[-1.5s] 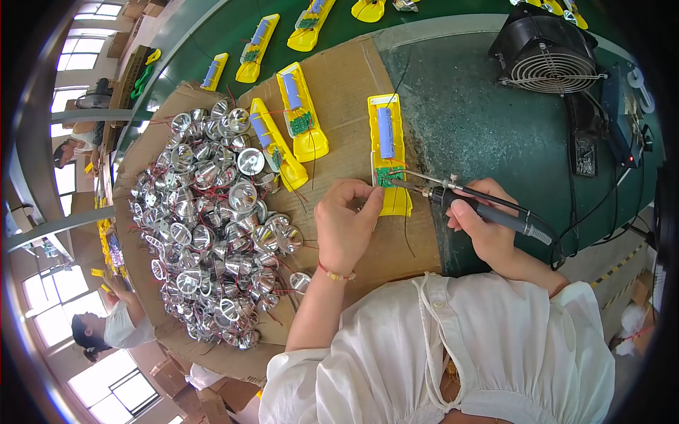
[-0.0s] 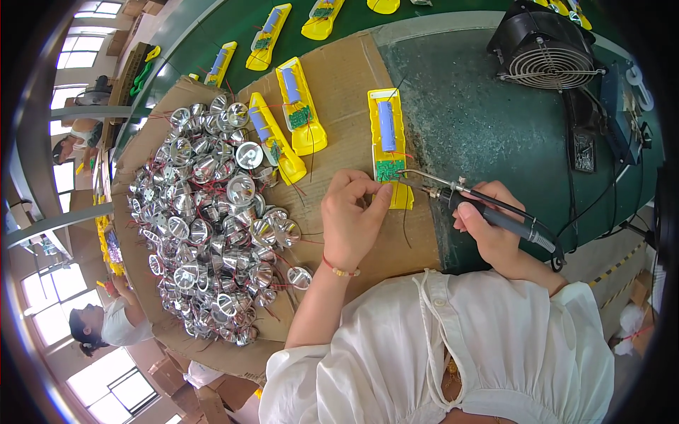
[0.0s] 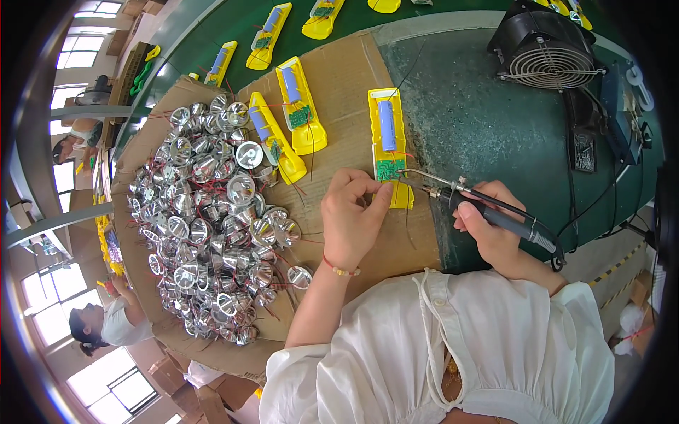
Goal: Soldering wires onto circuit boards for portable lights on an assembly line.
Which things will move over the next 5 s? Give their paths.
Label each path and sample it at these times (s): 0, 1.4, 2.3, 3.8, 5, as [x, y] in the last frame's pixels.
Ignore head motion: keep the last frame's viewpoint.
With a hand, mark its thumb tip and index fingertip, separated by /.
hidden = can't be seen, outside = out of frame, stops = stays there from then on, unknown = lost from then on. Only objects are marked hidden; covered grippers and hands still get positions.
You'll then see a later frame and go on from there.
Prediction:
soldering iron with solder feeder: [488, 214] [526, 203] [525, 185] [483, 209] [490, 212]
yellow light housing with battery and board: [389, 148] [428, 91] outside stops
silver reflector with wires: hidden [382, 187] outside stops
left hand: [387, 185]/[381, 186] [395, 137]/[388, 144] [367, 202]/[355, 200] [378, 190]/[373, 194] [387, 197]/[384, 195]
right hand: [461, 204]/[464, 197] [504, 190]/[507, 186] [515, 176]/[513, 171] [457, 204]/[461, 194] [468, 208]/[473, 200]

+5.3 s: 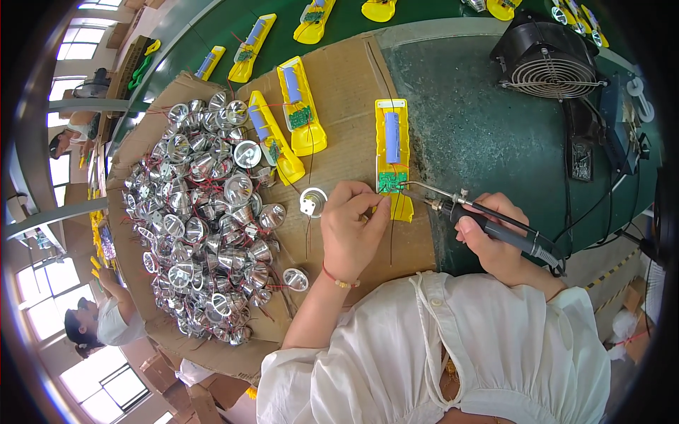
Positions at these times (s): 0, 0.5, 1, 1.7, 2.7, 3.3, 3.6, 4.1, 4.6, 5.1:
soldering iron with solder feeder: [485, 223] [486, 221] [502, 217] [515, 211] [514, 196] [529, 194] [526, 193] [537, 195] [535, 195] [518, 210]
yellow light housing with battery and board: [380, 8] [380, 8] [380, 8] [380, 8] [390, 121] [392, 169] [392, 169] [427, 148] [382, 171] [384, 172]
silver reflector with wires: hidden hidden [368, 215] hidden [435, 8] stops
left hand: [385, 200]/[382, 198] [386, 199]/[383, 197] [385, 199]/[382, 197] [370, 200]/[366, 195] [362, 156]/[344, 162] [330, 212]/[324, 203] [333, 211]/[333, 186] [411, 189]/[410, 167] [377, 215]/[376, 203] [324, 225]/[327, 211]
right hand: [462, 220]/[467, 210] [465, 218]/[470, 208] [486, 210]/[487, 197] [502, 202]/[503, 195] [494, 186]/[497, 185] [514, 183]/[516, 183] [513, 181]/[514, 182] [525, 179]/[524, 178] [525, 182]/[523, 181] [503, 198]/[504, 193]

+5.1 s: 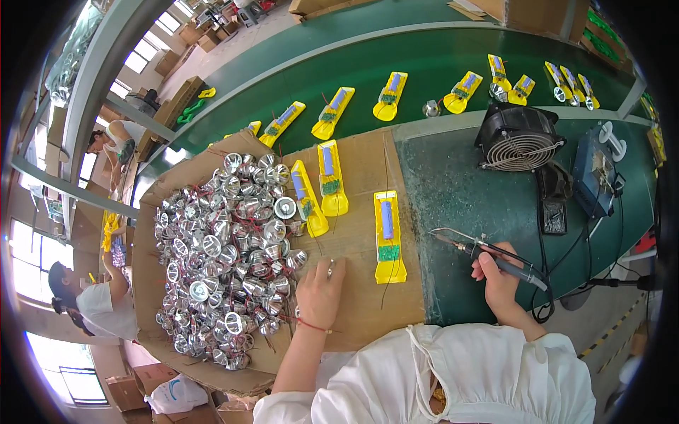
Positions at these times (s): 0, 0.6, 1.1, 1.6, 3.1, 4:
soldering iron with solder feeder: [496, 261] [496, 259] [485, 266] [462, 276] [457, 269] [490, 257]
silver reflector with wires: [329, 268] [355, 256] [362, 278] [378, 294] [379, 299] [395, 117]
left hand: [337, 274]/[341, 263] [326, 284]/[323, 290] [360, 258]/[360, 258] [382, 267]/[379, 269] [383, 265]/[381, 268] [371, 265]/[371, 265]
right hand: [482, 252]/[484, 249] [483, 253]/[483, 248] [473, 263]/[475, 257] [445, 275]/[449, 269] [440, 266]/[443, 261] [482, 251]/[483, 247]

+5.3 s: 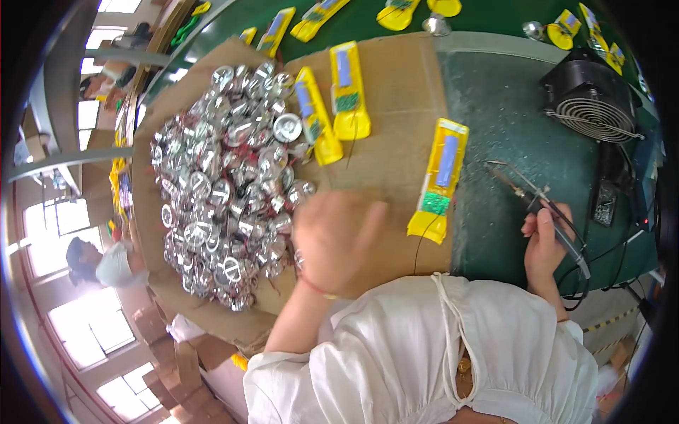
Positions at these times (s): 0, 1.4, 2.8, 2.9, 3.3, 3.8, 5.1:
soldering iron with solder feeder: [548, 220] [505, 248] [511, 259] [510, 260] [514, 259] [531, 250] [533, 239]
silver reflector with wires: [299, 259] hidden [409, 236] [411, 234] [411, 234] [489, 34] [489, 34]
left hand: [370, 207]/[356, 209] [416, 212]/[411, 213] [415, 218]/[410, 215] [416, 216]/[410, 213] [415, 214]/[409, 212] [413, 216]/[406, 210] [300, 170]/[292, 164]
right hand: [544, 207]/[541, 201] [489, 236]/[492, 232] [493, 249]/[497, 240] [491, 249]/[495, 240] [500, 249]/[502, 241] [521, 238]/[524, 231] [522, 225]/[523, 218]

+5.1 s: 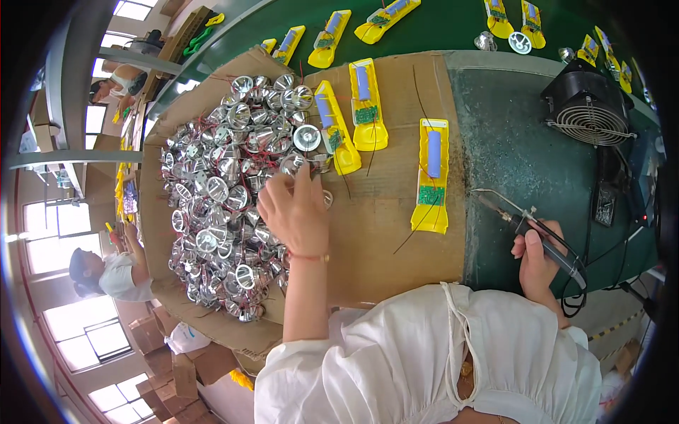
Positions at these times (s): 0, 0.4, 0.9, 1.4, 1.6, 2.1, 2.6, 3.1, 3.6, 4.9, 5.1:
soldering iron with solder feeder: [542, 241] [525, 255] [508, 248] [519, 246] [520, 246] [517, 252] [503, 237] [515, 242] [532, 240] [530, 240] [537, 248]
yellow light housing with battery and board: [432, 175] [432, 175] [432, 175] [432, 175] [432, 175] [432, 175] [432, 175] [432, 175] [431, 173] [531, 35] [531, 35]
silver reflector with wires: hidden [381, 240] hidden hidden hidden [402, 248] [403, 249] [403, 251] [403, 252] [481, 36] [481, 36]
left hand: [318, 179]/[311, 173] [375, 210]/[373, 208] [417, 212]/[411, 210] [419, 212]/[415, 210] [421, 215]/[415, 209] [419, 237]/[416, 232] [414, 212]/[410, 211] [415, 214]/[410, 213] [415, 211]/[408, 214] [305, 154]/[294, 152] [302, 165]/[299, 161]
right hand: [531, 228]/[531, 222] [508, 247]/[512, 237] [487, 239]/[494, 233] [503, 233]/[506, 226] [506, 234]/[508, 226] [498, 241]/[502, 233] [485, 229]/[489, 223] [500, 230]/[503, 224] [518, 229]/[519, 225] [518, 228]/[519, 224] [527, 233]/[528, 229]

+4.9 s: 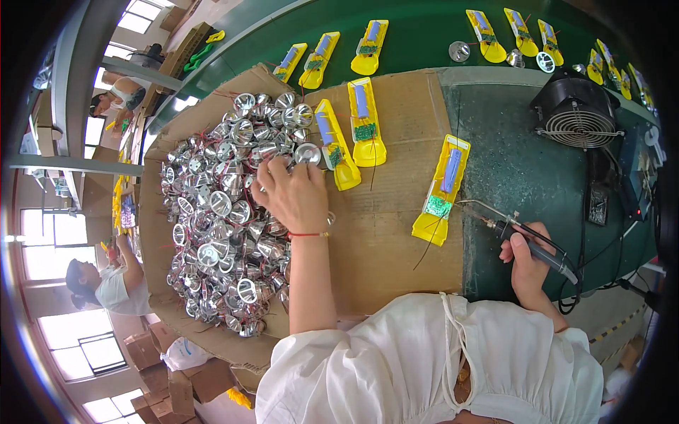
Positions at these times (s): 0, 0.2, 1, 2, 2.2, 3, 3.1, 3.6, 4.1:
soldering iron with solder feeder: [527, 244] [534, 250] [507, 256] [514, 254] [510, 253] [519, 250] [523, 248] [535, 239] [538, 237]
yellow light housing with battery and board: [369, 47] [369, 47] [369, 47] [369, 47] [369, 47] [369, 47] [369, 47] [369, 47] [431, 128]
silver reflector with wires: hidden hidden hidden hidden [396, 227] [394, 221] [395, 220] [450, 92] [450, 92]
left hand: [309, 167]/[298, 165] [306, 177]/[304, 174] [424, 217]/[418, 213] [423, 229]/[422, 221] [422, 220]/[417, 216] [418, 214]/[413, 214] [417, 213]/[412, 212] [432, 64]/[416, 47] [439, 179]/[435, 154]
right hand: [515, 233]/[516, 229] [524, 237]/[524, 233] [490, 249]/[493, 244] [498, 246]/[502, 239] [494, 243]/[497, 236] [506, 239]/[507, 232] [512, 238]/[512, 231] [527, 229]/[527, 227] [530, 225]/[528, 222]

